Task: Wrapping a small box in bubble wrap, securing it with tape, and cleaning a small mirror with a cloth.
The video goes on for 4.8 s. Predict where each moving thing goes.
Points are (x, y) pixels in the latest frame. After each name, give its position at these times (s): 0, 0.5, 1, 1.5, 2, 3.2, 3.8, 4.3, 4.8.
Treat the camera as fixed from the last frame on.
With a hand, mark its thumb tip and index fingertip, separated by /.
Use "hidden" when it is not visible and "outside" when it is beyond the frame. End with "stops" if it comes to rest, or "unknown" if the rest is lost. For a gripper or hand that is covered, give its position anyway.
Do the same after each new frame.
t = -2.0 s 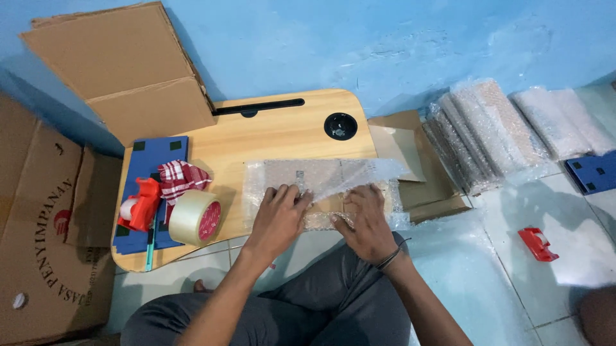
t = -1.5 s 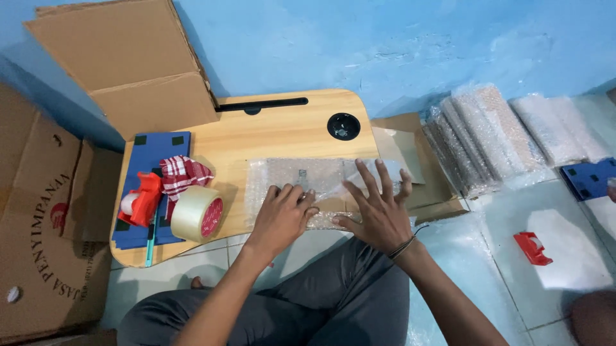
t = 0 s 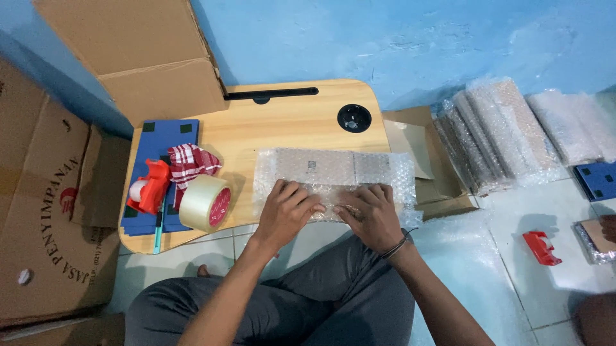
flat cardboard box in bubble wrap: (334, 185) (331, 185) (332, 189) (336, 187) (339, 190) (326, 194) stops
red tape dispenser: (149, 187) (149, 187) (151, 190) (228, 159) (328, 174) (326, 183) (329, 186) (329, 187) (322, 178)
left hand: (323, 201)/(318, 201) (316, 204)/(315, 198) (173, 193)/(120, 181) (253, 174)/(220, 151) (336, 190)/(328, 166) (331, 202)/(330, 174) (329, 204)/(328, 176) (332, 206)/(328, 176) (329, 197)/(320, 163)
right hand: (338, 206)/(342, 200) (331, 203)/(337, 201) (333, 203)/(339, 207) (333, 205)/(336, 201) (337, 207)/(338, 200) (356, 178)/(360, 188) (368, 183)/(366, 194) (362, 186)/(364, 193) (363, 183)/(363, 190)

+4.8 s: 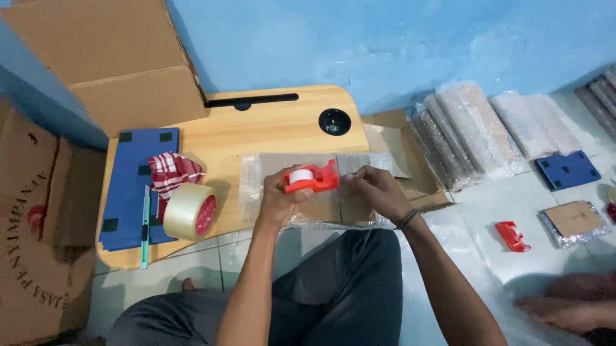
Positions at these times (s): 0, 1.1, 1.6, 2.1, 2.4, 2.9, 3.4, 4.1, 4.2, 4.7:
flat cardboard box in bubble wrap: (320, 192) (323, 186) (321, 186) (330, 187) (333, 188) (334, 184) (333, 184) stops
red tape dispenser: (311, 179) (150, 176) (132, 204) (137, 203) stops
left hand: (320, 197)/(308, 164) (169, 186)/(130, 177) (155, 213)/(108, 205) (339, 186)/(332, 177) (328, 181)/(329, 184) (314, 201)/(307, 202) (313, 205)/(308, 200) (299, 180)/(300, 178) (299, 189)/(300, 181) (301, 195)/(306, 188)
right hand: (351, 182)/(352, 189) (337, 209)/(338, 181) (332, 209)/(337, 181) (335, 212)/(339, 183) (341, 211)/(335, 173) (335, 206)/(332, 197) (334, 208)/(332, 198) (319, 207)/(335, 200) (318, 207)/(335, 201) (325, 200)/(334, 195)

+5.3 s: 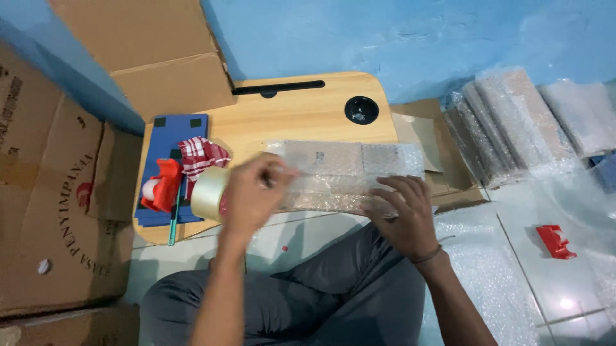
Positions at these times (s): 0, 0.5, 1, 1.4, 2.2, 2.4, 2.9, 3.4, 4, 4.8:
red tape dispenser: (161, 185) (156, 185) (198, 200) (288, 238) (292, 247) (291, 251) (294, 255) (293, 257) (295, 254) (299, 254)
left hand: (297, 173)/(287, 169) (182, 191)/(138, 181) (193, 226)/(172, 187) (268, 265)/(279, 231) (268, 267)/(284, 242) (266, 270)/(281, 239) (269, 272)/(280, 241) (275, 270)/(279, 240) (275, 268)/(280, 234) (290, 266)/(284, 240)
right hand: (364, 207)/(369, 190) (388, 189)/(391, 187) (349, 215)/(349, 202) (299, 252)/(301, 229) (322, 263)/(327, 263) (324, 262)/(330, 267) (336, 262)/(346, 268) (333, 267)/(358, 271) (336, 268)/(354, 272) (339, 264)/(353, 267)

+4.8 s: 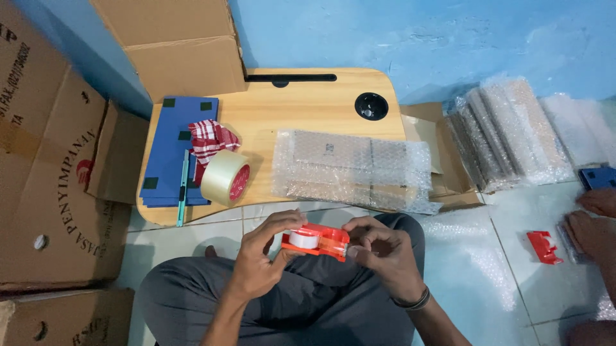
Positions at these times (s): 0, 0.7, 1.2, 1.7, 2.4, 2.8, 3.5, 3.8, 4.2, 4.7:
red tape dispenser: (316, 241) (317, 242) (318, 248) (318, 251) (224, 210) (153, 175) (165, 173) stops
left hand: (306, 252)/(303, 226) (309, 256)/(302, 233) (310, 261)/(301, 239) (311, 266)/(300, 244) (217, 224)/(196, 196) (164, 185)/(132, 176) (221, 214)/(214, 198) (369, 223)/(364, 217) (369, 209)/(372, 204) (377, 196)/(380, 182)
right hand: (352, 254)/(366, 258) (353, 250)/(364, 256) (354, 254)/(363, 259) (354, 256)/(363, 259) (377, 245)/(385, 255) (378, 244)/(374, 255) (367, 249)/(367, 245) (364, 248)/(364, 243) (371, 247)/(371, 241) (392, 208)/(393, 204)

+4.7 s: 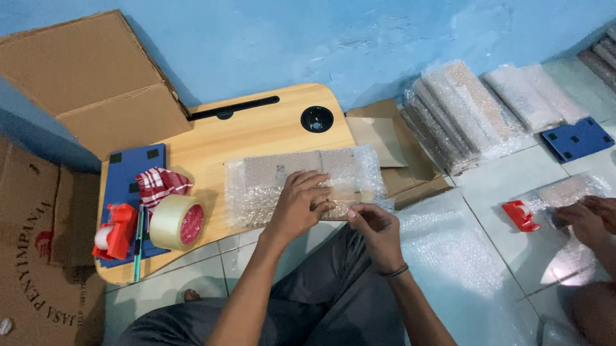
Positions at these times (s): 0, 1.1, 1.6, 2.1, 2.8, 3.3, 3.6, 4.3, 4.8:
left hand: (332, 206)/(333, 192) (325, 203)/(339, 181) (325, 203)/(339, 192) (327, 202)/(336, 199) (328, 201)/(341, 190) (327, 205)/(340, 199) (327, 208)/(338, 207) (339, 215)/(338, 210) (337, 218)/(343, 201)
right hand: (348, 215)/(350, 210) (343, 205)/(345, 199) (346, 208)/(354, 199) (348, 209)/(361, 202) (350, 205)/(350, 183) (349, 200)/(347, 189) stops

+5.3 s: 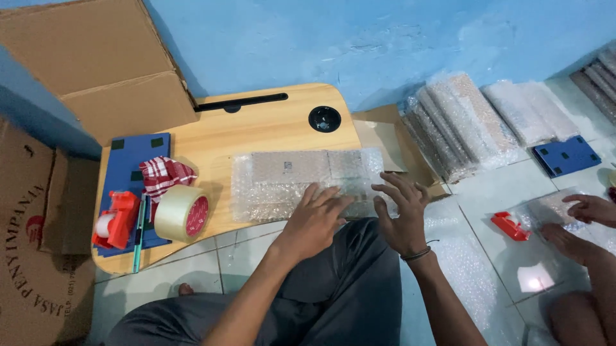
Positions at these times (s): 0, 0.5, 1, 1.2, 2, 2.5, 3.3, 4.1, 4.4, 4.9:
flat cardboard box in bubble wrap: (309, 185) (313, 187) (311, 187) (311, 190) (312, 193) (328, 188) (291, 154) (292, 161) (293, 220) (300, 211)
left hand: (346, 218)/(350, 200) (309, 212)/(303, 189) (292, 222)/(278, 200) (293, 233)/(280, 208) (305, 190)/(284, 157) (310, 218)/(285, 189) (284, 179)/(266, 163) (273, 131)/(257, 124) (265, 144)/(252, 131) (277, 157)/(266, 142)
right hand: (376, 196)/(370, 186) (384, 206)/(408, 201) (380, 210)/(376, 213) (382, 207)/(378, 206) (364, 200)/(386, 198) (379, 192)/(402, 179) (364, 147)/(359, 118) (342, 159)/(343, 101) (370, 141)/(344, 124) (346, 142)/(346, 135)

